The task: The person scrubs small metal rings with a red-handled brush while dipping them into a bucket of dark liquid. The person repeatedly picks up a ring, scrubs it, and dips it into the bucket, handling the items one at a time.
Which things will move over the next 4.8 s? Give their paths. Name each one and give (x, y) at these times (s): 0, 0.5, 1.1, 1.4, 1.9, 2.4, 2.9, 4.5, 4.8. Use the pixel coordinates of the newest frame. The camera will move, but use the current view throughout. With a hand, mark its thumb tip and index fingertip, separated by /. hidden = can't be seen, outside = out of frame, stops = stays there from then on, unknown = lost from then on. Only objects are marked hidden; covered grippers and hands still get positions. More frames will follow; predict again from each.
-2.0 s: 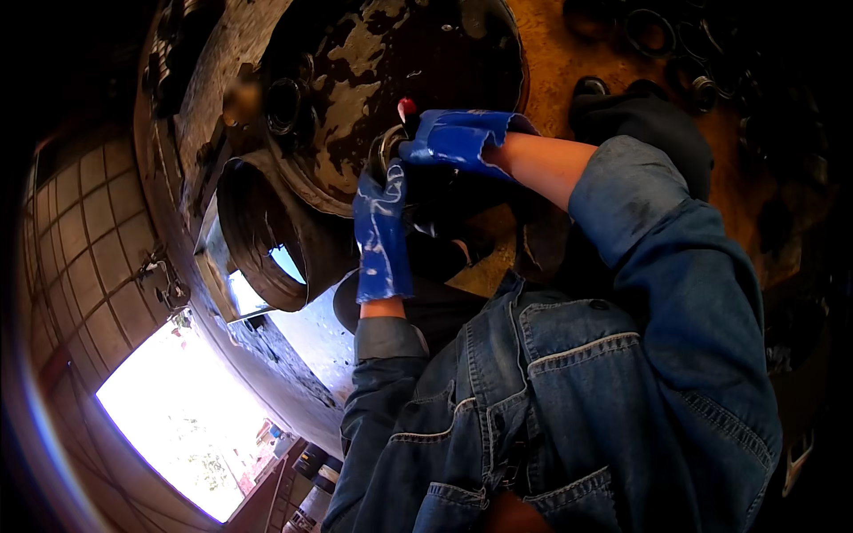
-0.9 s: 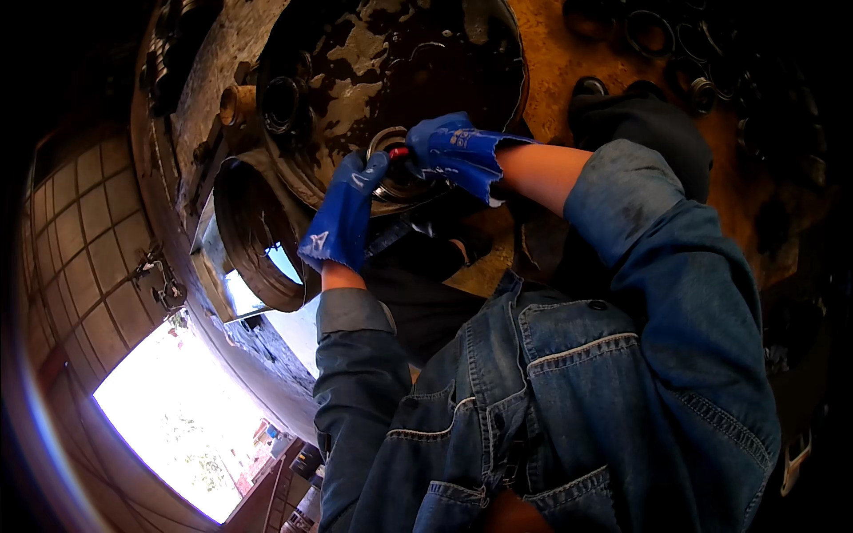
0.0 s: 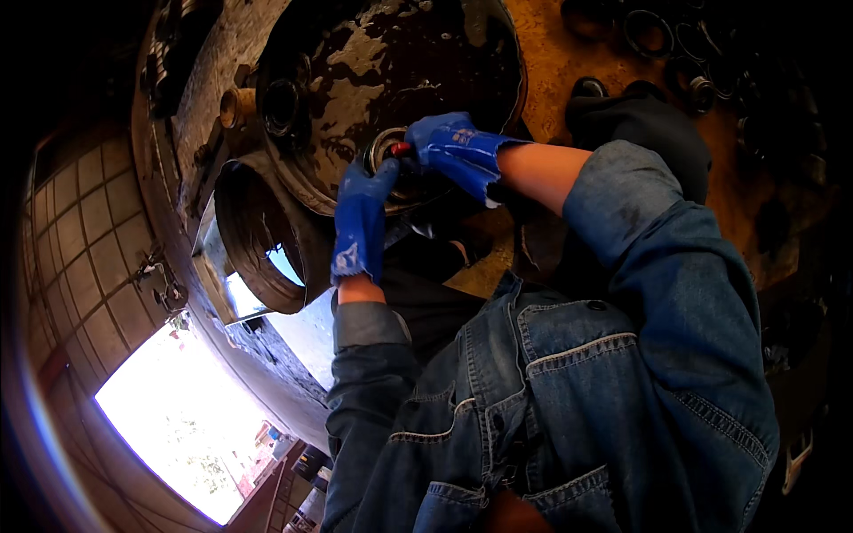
red-handled brush: (405, 151) (407, 152) (411, 108) (410, 109) (399, 152) (421, 106) (403, 129) (418, 105) (417, 116)
left hand: (393, 160)/(382, 152) (386, 167)/(383, 160) (392, 174)/(387, 168) (391, 173)/(388, 166) (388, 173)/(381, 158) (388, 172)/(376, 164) (394, 170)/(383, 156) (366, 190)/(358, 173) (371, 179)/(364, 162)
right hand: (412, 164)/(423, 155) (411, 158)/(417, 146) (397, 123)/(410, 122) (393, 143)/(394, 133) (399, 161)/(396, 149) (393, 141)/(394, 157) (399, 141)/(416, 128) (423, 118)/(433, 107) (422, 128)/(431, 114)

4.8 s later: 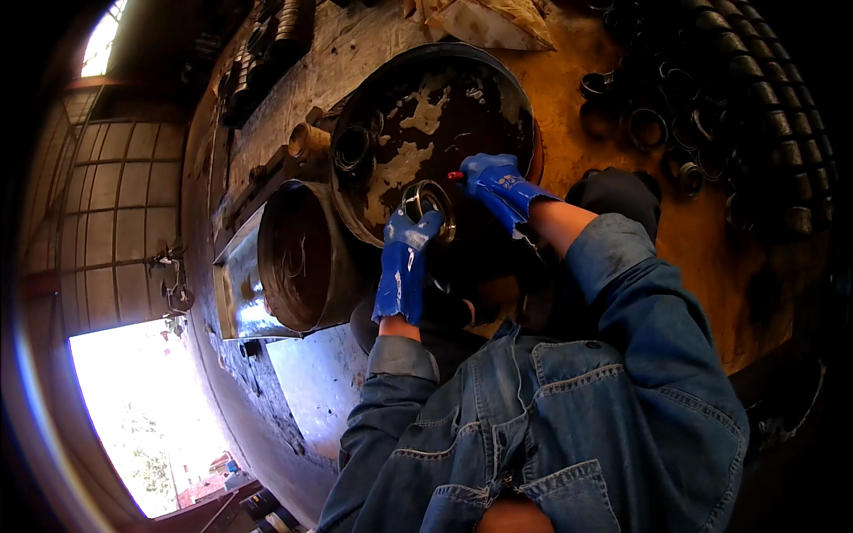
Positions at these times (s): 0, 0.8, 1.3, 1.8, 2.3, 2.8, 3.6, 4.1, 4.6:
metal bearing ring: (428, 212) (426, 214) (424, 213) (423, 214) (423, 213) (422, 215) (426, 211) (428, 212) (521, 81)
left hand: (418, 213)/(415, 201) (423, 211)/(422, 197) (425, 207)/(425, 191) (426, 217)/(428, 199) (423, 226)/(427, 208) (421, 229)/(427, 210) (423, 237)/(432, 217) (431, 226)/(439, 211) (576, 61)/(568, 60)
right hand: (463, 186)/(471, 178) (469, 176)/(479, 171) (466, 179)/(467, 177) (465, 182)/(467, 181) (466, 182)/(465, 181) (465, 185)/(462, 181) (465, 178)/(468, 173) (470, 186)/(466, 178) (483, 217)/(475, 207)

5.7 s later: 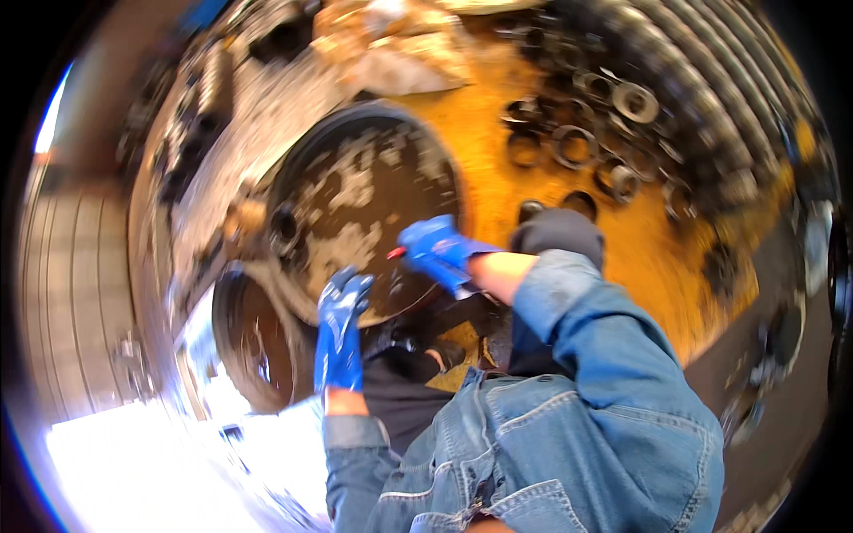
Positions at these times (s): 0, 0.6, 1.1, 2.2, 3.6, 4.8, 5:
red-handled brush: (403, 252) (423, 248) (408, 266) (406, 216) (405, 260) (409, 282) (405, 268)
metal bearing ring: (284, 228) (284, 228) (287, 222) (377, 268) (385, 278) stops
left hand: (359, 274)/(353, 265) (306, 237)/(282, 228) (304, 227)/(291, 217) (362, 264)/(348, 255) (371, 274)/(371, 267) (366, 265)/(375, 263) (366, 265)/(374, 263)
right hand: (412, 256)/(414, 249) (413, 254)/(418, 248) (415, 268)/(420, 262) (397, 229)/(406, 227) (396, 277)/(411, 271) (388, 273)/(380, 264) (398, 274)/(398, 265)

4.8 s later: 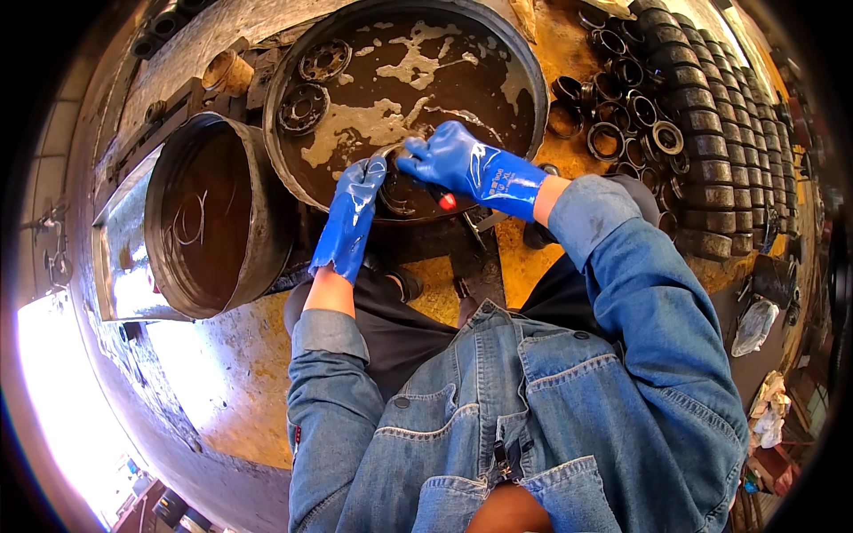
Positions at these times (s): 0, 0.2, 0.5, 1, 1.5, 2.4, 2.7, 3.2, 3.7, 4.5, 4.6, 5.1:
red-handled brush: (437, 191) (432, 175) (437, 201) (437, 178) (431, 169) (437, 170) (452, 140) (413, 212) (470, 140) (458, 142) (449, 146) (446, 149)
left hand: (382, 157)/(386, 159) (380, 158)/(382, 161) (380, 159)/(382, 161) (381, 157)/(384, 162) (387, 155)/(386, 160) (385, 159)/(386, 168) (386, 159)/(381, 163) (395, 168)/(371, 163) (408, 160)/(376, 154) (417, 169)/(383, 160) (414, 161)/(385, 161) (391, 179)/(354, 175)
right hand: (416, 172)/(409, 159) (423, 178)/(422, 169) (418, 175)/(396, 171) (421, 186)/(435, 186) (422, 187)/(430, 187) (417, 183)/(429, 188) (418, 146)/(411, 159) (418, 203)/(419, 192) (446, 174)/(431, 178) (439, 181)/(429, 185) (434, 179)/(427, 186) (436, 175)/(430, 185)

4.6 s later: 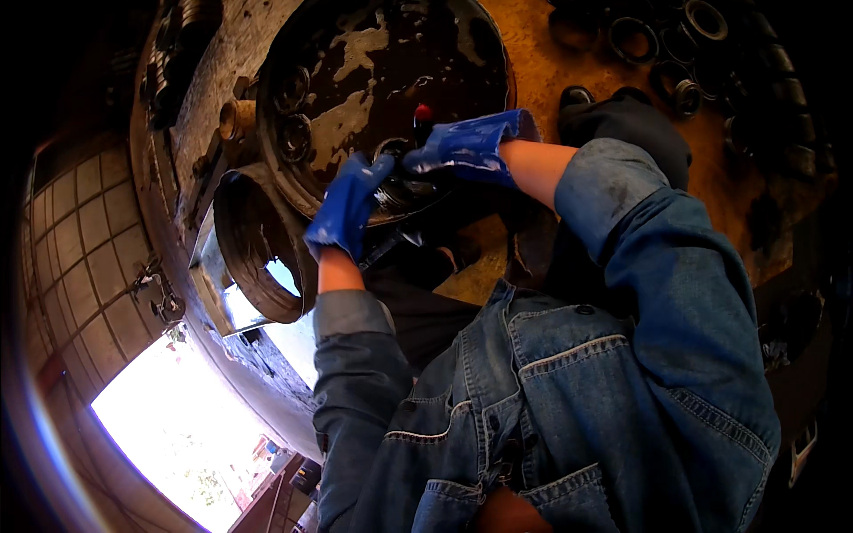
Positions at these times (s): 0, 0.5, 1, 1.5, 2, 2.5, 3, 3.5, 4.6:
red-handled brush: (422, 127) (418, 133) (410, 182) (413, 134) (413, 133) (411, 168) (402, 156) (414, 108) (407, 137)
left hand: (392, 158)/(377, 160) (386, 177)/(358, 181) (382, 168)/(374, 166) (385, 169)/(363, 161) (396, 170)/(364, 170) (379, 182)/(376, 174) (387, 188)/(380, 174) (373, 185)/(367, 185) (381, 155)/(374, 159)
right hand: (414, 170)/(419, 173) (410, 169)/(421, 172) (421, 184)/(427, 174) (408, 173)/(415, 177) (408, 169)/(421, 169) (427, 169)/(421, 160) (398, 162)/(401, 154) (386, 143)/(392, 161) (406, 174)/(411, 174)

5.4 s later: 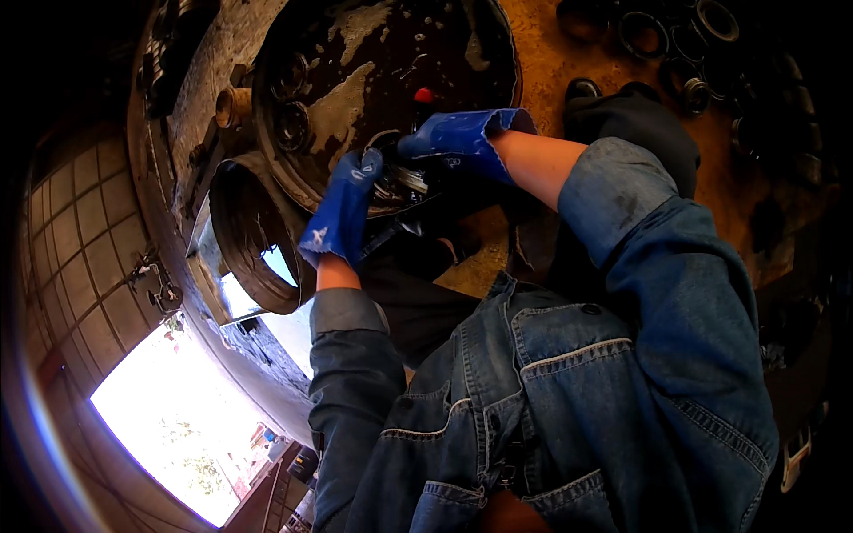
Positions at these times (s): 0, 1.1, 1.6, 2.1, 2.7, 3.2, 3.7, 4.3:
red-handled brush: (420, 112) (407, 163) (406, 140) (424, 126) (406, 129) (436, 68) (398, 100) (404, 90)
left hand: (378, 152)/(371, 151) (392, 149)/(372, 148) (388, 158)/(374, 159) (388, 174)/(381, 161) (393, 170)/(388, 157) (396, 170)/(382, 150) (394, 171)/(385, 158) (397, 183)/(384, 164)
right hand: (418, 159)/(412, 162) (417, 169)/(422, 164) (416, 165)/(415, 164) (425, 136)/(429, 127) (406, 160)/(414, 155) (422, 89)/(438, 84) (372, 135)/(401, 130) (384, 122)/(406, 124)

